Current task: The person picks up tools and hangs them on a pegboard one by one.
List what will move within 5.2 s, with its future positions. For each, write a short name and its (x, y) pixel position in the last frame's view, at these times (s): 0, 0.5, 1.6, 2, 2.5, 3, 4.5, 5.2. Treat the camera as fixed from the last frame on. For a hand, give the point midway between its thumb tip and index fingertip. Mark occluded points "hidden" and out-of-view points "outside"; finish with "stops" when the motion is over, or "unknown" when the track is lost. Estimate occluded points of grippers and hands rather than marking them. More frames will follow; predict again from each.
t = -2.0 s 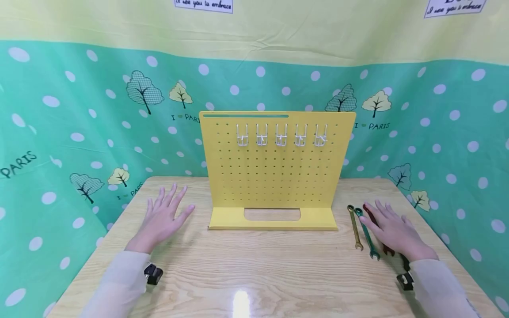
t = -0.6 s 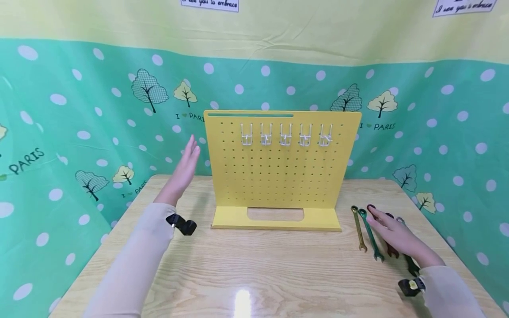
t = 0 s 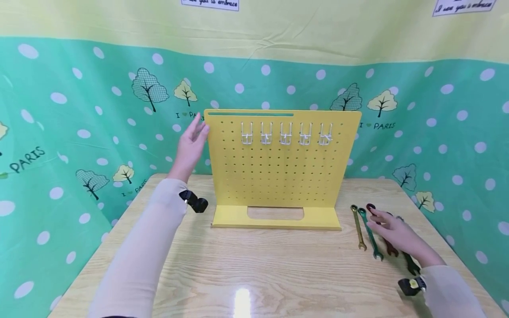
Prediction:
gold wrench: (359, 228) (359, 228) (359, 228) (359, 227) (360, 227) (361, 226) (355, 210) (326, 202)
left hand: (198, 117) (201, 110) (205, 108) stops
right hand: (370, 218) (369, 222) (358, 232) (360, 230) (361, 229) (360, 229) (350, 209) (321, 199)

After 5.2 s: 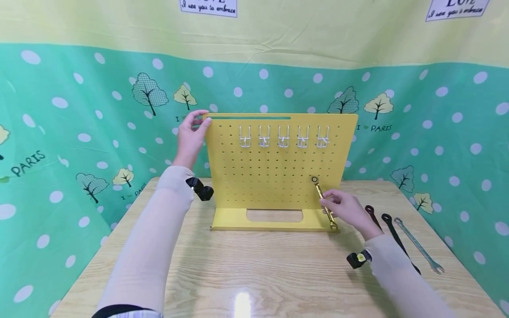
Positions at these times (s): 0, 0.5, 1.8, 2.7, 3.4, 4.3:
gold wrench: (324, 203) (296, 195) (255, 168) (249, 166) (246, 163) (246, 161)
right hand: (319, 201) (290, 194) (248, 167) (242, 165) (241, 164) (252, 175)

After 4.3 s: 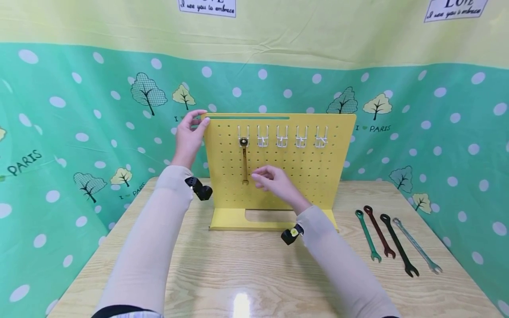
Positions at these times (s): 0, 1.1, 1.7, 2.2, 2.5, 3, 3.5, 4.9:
right hand: (250, 175) (299, 198) (329, 209) (354, 222) (363, 227) (366, 230) stops

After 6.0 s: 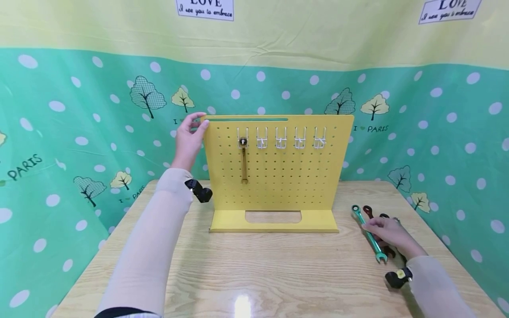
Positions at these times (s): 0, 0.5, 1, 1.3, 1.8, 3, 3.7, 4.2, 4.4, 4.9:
green wrench: (369, 233) (364, 224) (354, 219) (343, 214) (324, 206) (279, 180) (269, 173) (266, 172) (266, 171) (262, 168)
right hand: (365, 227) (359, 221) (348, 215) (337, 209) (319, 201) (275, 174) (265, 168) (262, 167) (262, 167) (258, 165)

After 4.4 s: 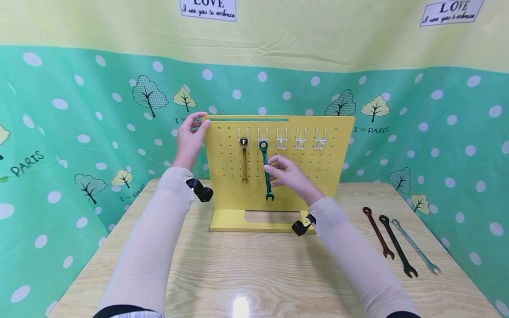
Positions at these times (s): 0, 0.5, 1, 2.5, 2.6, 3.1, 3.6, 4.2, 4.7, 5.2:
right hand: (263, 167) (258, 165) (260, 164) (282, 181) (286, 184) (309, 196) (343, 211) (374, 221) (381, 226) (377, 233)

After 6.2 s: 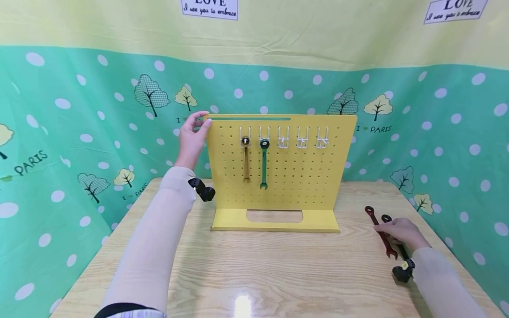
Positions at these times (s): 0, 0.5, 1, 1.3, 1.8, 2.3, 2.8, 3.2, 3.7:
red wrench: (381, 232) (383, 232) (383, 233) (384, 232) (384, 230) (381, 223) (369, 216) (355, 208) (331, 195)
right hand: (380, 233) (380, 230) (380, 230) (380, 229) (382, 226) (377, 219) (364, 213) (350, 205) (326, 192)

